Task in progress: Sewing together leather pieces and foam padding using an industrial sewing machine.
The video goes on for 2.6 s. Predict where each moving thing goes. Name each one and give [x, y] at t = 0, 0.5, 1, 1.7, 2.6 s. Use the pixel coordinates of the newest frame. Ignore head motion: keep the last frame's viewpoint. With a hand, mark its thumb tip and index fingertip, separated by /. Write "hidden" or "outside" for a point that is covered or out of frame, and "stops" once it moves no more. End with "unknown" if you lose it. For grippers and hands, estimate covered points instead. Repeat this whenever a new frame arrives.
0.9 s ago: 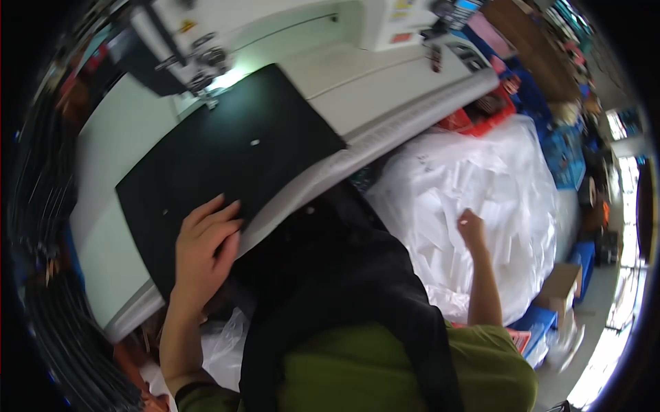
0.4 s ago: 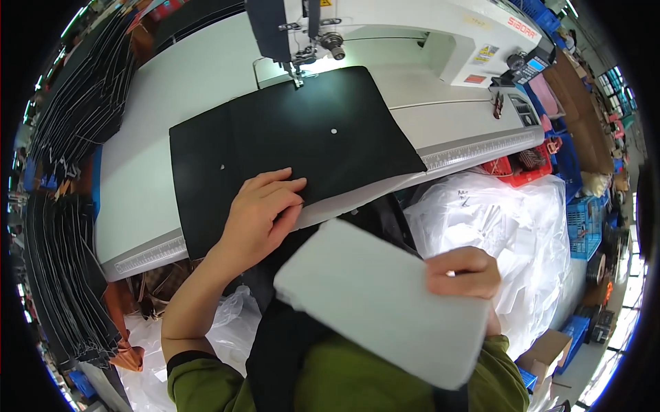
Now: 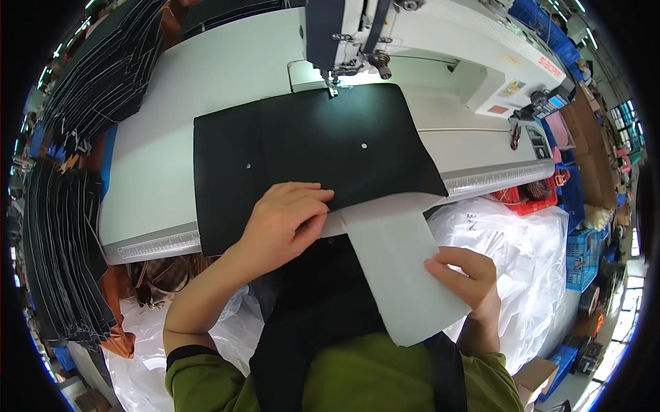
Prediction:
white foam pad: [400, 266] [333, 247] hidden hidden hidden
black leather panel: [312, 157] [318, 158] [315, 158] [325, 146] [325, 144]
left hand: [314, 219]/[322, 214] [297, 219]/[308, 201] [302, 222]/[309, 201] [317, 234]/[319, 209] [171, 358]/[168, 354]
right hand: [431, 277]/[429, 264] [356, 227]/[351, 218] [363, 211]/[354, 199] [391, 209]/[390, 188] [382, 203]/[383, 188]

